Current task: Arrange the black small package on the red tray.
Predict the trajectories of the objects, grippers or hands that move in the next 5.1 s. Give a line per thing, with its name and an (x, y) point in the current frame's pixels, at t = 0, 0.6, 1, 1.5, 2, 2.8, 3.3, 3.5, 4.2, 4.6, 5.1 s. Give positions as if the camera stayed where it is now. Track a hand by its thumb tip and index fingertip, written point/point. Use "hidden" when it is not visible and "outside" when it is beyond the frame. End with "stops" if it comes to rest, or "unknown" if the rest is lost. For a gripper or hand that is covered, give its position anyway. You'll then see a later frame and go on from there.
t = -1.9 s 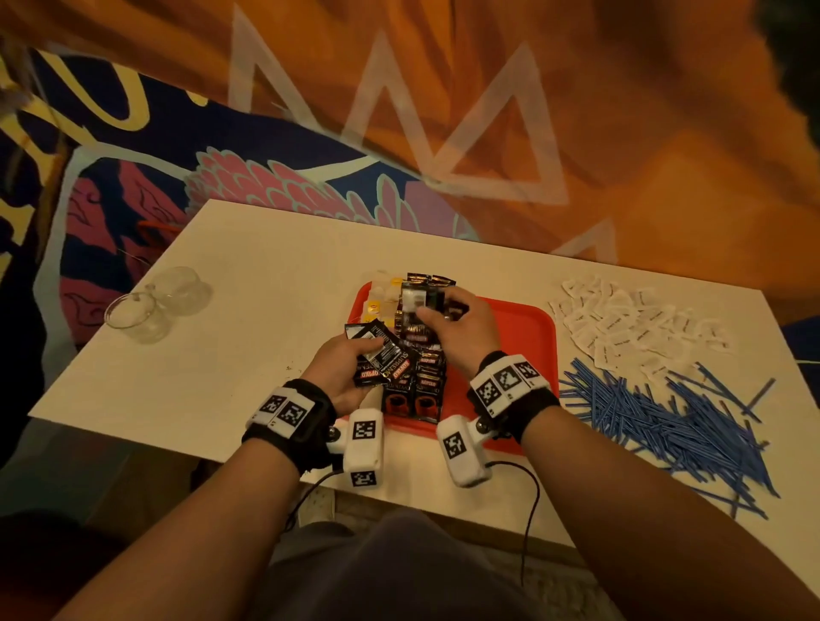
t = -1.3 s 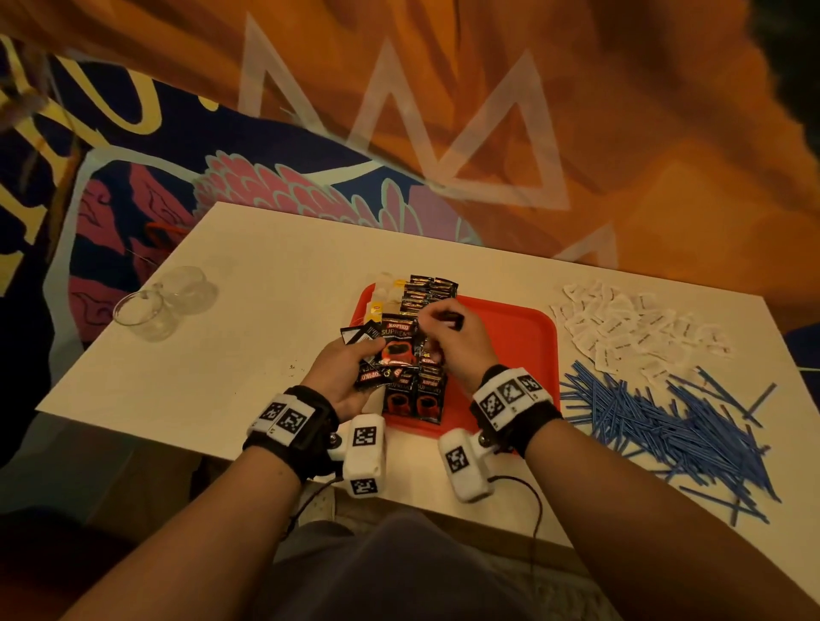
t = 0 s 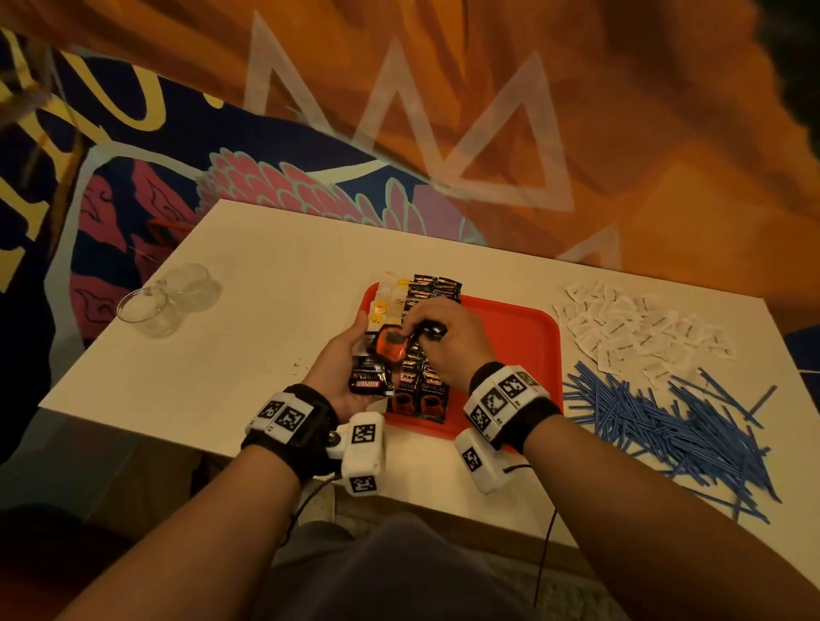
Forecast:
bunch of black sachets: (370, 368) (388, 349) (404, 345) (443, 348) (455, 329) (423, 335) (421, 329) (418, 335) (377, 324) (364, 338) (336, 378)
black sachet: hidden hidden hidden hidden hidden hidden hidden hidden (402, 368) (402, 385) (408, 406)
left hand: (372, 314)/(398, 333) (393, 332)/(401, 331) (404, 333)/(405, 324) (387, 312)/(388, 298) (445, 336)/(455, 318) (429, 328)/(432, 319) (430, 305)/(443, 304) (425, 301)/(443, 308) (405, 325)/(404, 320) (383, 332)/(386, 337) (347, 360)/(353, 366)
right hand: (421, 339)/(402, 335) (398, 338)/(402, 317) (402, 326)/(405, 321) (434, 336)/(427, 315) (442, 299)/(436, 288) (413, 379)/(401, 302) (401, 363)/(391, 313) (397, 373)/(389, 308) (411, 365)/(419, 357) (414, 390)/(418, 384) (415, 403)/(419, 402)

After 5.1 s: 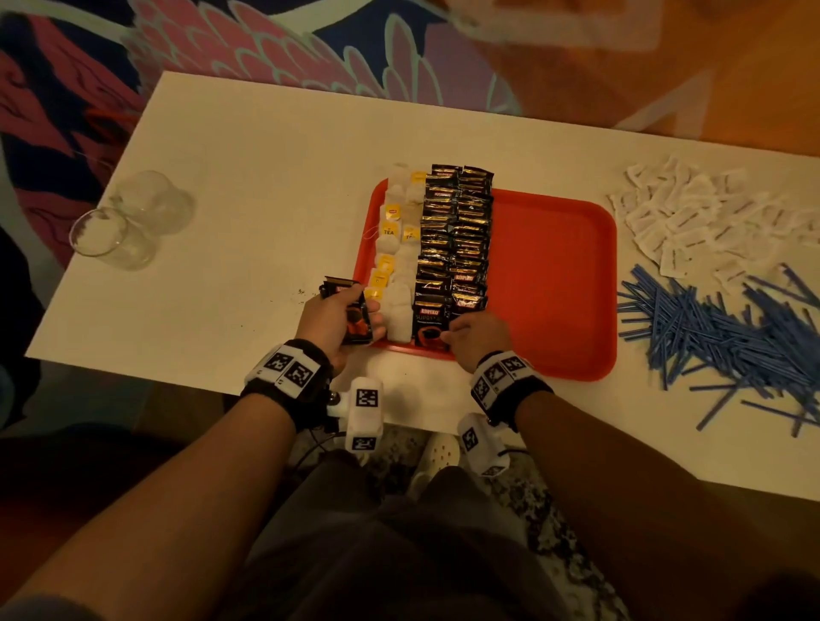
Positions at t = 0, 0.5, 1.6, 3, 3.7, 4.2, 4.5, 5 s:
bunch of black sachets: (350, 311) (353, 314) (386, 295) hidden hidden (421, 194) (401, 196) (399, 216)
left hand: (360, 289)/(369, 296) (362, 300)/(375, 301) (412, 294)/(408, 285) (437, 296)/(426, 274) (432, 233)/(425, 202) (429, 216)/(440, 188) (412, 196)/(416, 197) (433, 209)/(424, 205)
right hand: (444, 330)/(448, 327) (443, 333)/(452, 331) (460, 336)/(465, 338) (465, 301)/(486, 291) (454, 249)/(473, 248) (468, 227)/(469, 225) (477, 230)/(505, 215) (433, 246)/(443, 242)

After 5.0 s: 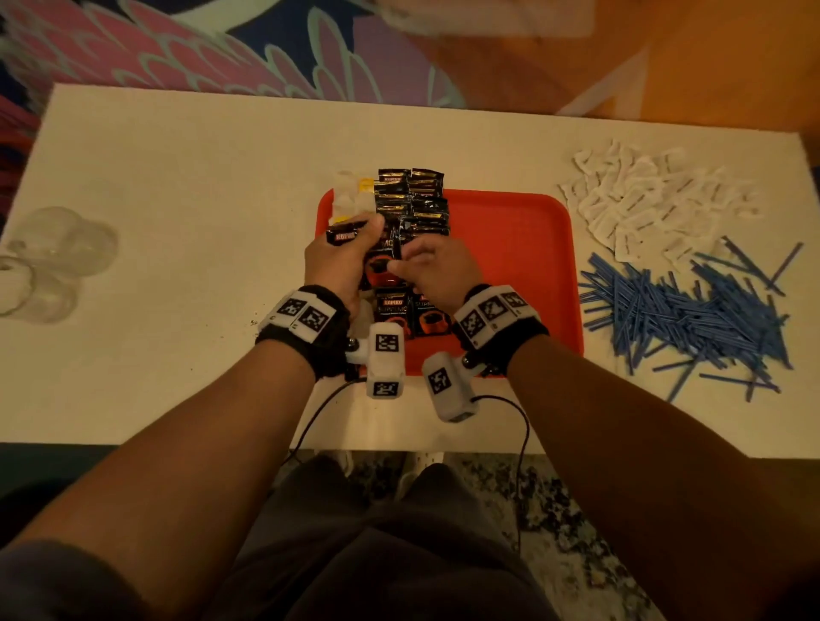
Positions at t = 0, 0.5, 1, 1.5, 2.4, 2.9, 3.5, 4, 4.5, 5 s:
bunch of black sachets: (348, 236) (352, 269) (312, 309) (302, 324) (376, 291) (393, 282) (400, 307) (396, 331) stops
black sachet: (381, 268) (379, 306) (398, 334) (396, 331) (399, 349) (399, 349) (399, 349) hidden hidden hidden
black sachet: hidden hidden hidden hidden (399, 319) (412, 302) (424, 326) (433, 328) stops
left hand: (384, 226)/(374, 221) (380, 266)/(375, 260) (318, 285)/(324, 290) (303, 299)/(317, 302) (385, 296)/(381, 285) (398, 285)/(394, 284) (413, 295)/(414, 297) (394, 333)/(380, 318) (394, 323)/(386, 275) (397, 333)/(392, 273)
right hand: (389, 265)/(399, 260) (393, 304)/(396, 298) (412, 337)/(417, 333) (409, 334)/(417, 328) (393, 313)/(405, 305) (401, 323)/(414, 319) (429, 342)/(429, 330) (438, 339)/(451, 333) (432, 317)/(433, 282) (434, 325)/(432, 272)

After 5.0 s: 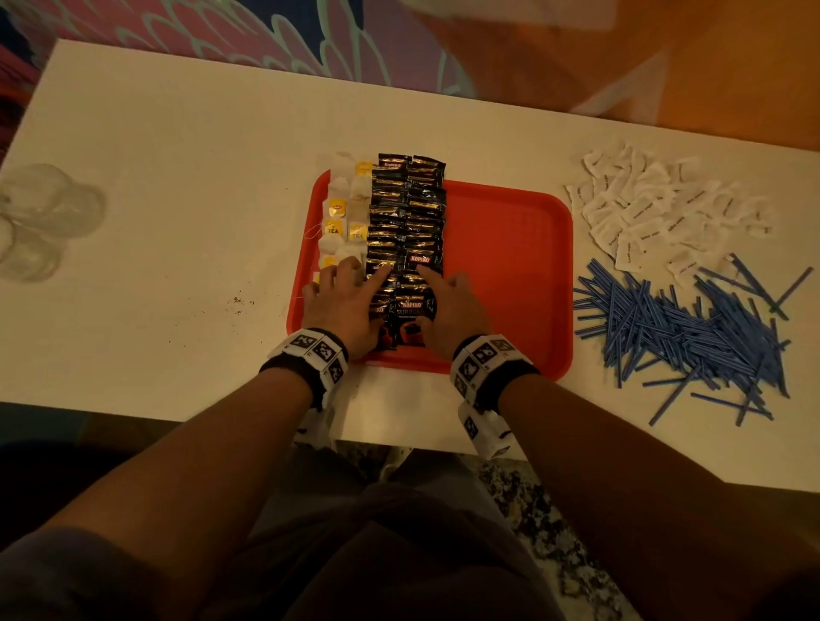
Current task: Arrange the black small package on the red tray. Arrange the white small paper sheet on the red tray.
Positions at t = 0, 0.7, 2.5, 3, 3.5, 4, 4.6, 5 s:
left hand: (381, 323)/(382, 262) (389, 312)/(380, 226) (353, 219)/(337, 195) (361, 245)/(344, 214) (321, 322)/(332, 314) (311, 319)/(327, 314) (457, 300)/(451, 303) (609, 267)/(599, 249)
right hand: (419, 318)/(422, 264) (409, 306)/(432, 232) (457, 239)/(472, 216) (439, 279)/(451, 254) (436, 312)/(450, 278) (459, 324)/(454, 299) (546, 346)/(530, 347) (626, 333)/(614, 335)

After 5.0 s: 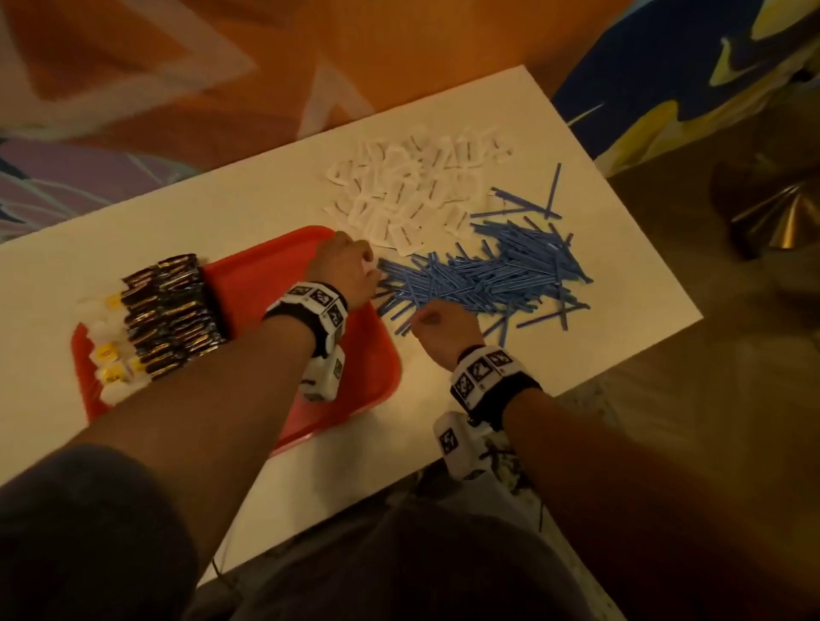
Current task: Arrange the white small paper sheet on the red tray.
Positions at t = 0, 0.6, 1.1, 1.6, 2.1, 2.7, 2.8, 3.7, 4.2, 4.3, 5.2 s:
bunch of white paper packets: (360, 230) (391, 223) (371, 214) (319, 271) (190, 326) (135, 343) (132, 342) (99, 369) (96, 380) (106, 376) (180, 329)
white paper packet: hidden hidden hidden hidden (223, 319) (172, 330) (178, 332) (217, 272) stops
left hand: (379, 269)/(367, 256) (401, 239)/(375, 218) (371, 217)/(368, 207) (330, 256)/(341, 262) (201, 293)/(210, 310) (175, 317)/(174, 322) (156, 309)/(172, 321) (91, 341)/(123, 344) (95, 355)/(117, 351) (106, 359)/(121, 347) (201, 303)/(206, 292)
right hand: (417, 321)/(409, 327) (438, 284)/(433, 286) (430, 259)/(426, 259) (322, 254)/(324, 242) (235, 324)/(223, 310) (187, 320)/(194, 320) (195, 331)/(202, 321) (232, 266)/(242, 257) (230, 265)/(243, 260) (238, 264)/(248, 259) (198, 299)/(197, 294)

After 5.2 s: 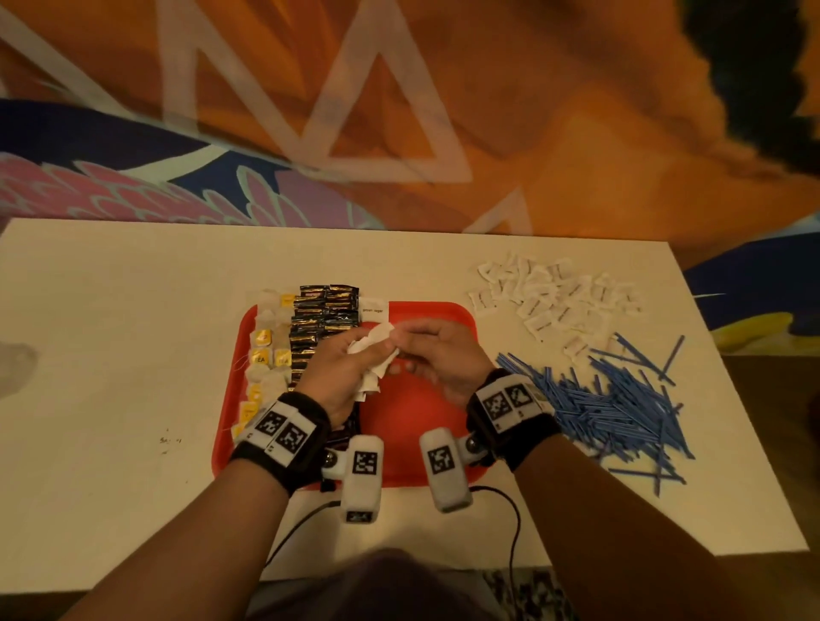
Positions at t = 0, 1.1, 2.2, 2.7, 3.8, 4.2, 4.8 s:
bunch of white paper packets: (372, 355) (352, 352) (290, 370) (284, 384) (378, 351) (359, 350) (337, 361)
white paper packet: (382, 338) (386, 337) (398, 314) (402, 309) stops
white paper packet: hidden hidden hidden hidden (399, 324) (394, 336) (368, 335)
left hand: (393, 341)/(394, 333) (362, 308)/(371, 321) (293, 331)/(306, 343) (287, 346)/(300, 357) (387, 325)/(394, 327) (384, 320)/(382, 329) (351, 308)/(360, 324)
right hand: (391, 337)/(391, 333) (388, 344)/(393, 338) (404, 312)/(416, 309) (394, 328)/(384, 328) (391, 336)/(391, 332) (401, 321)/(396, 327) (375, 339)/(378, 337)

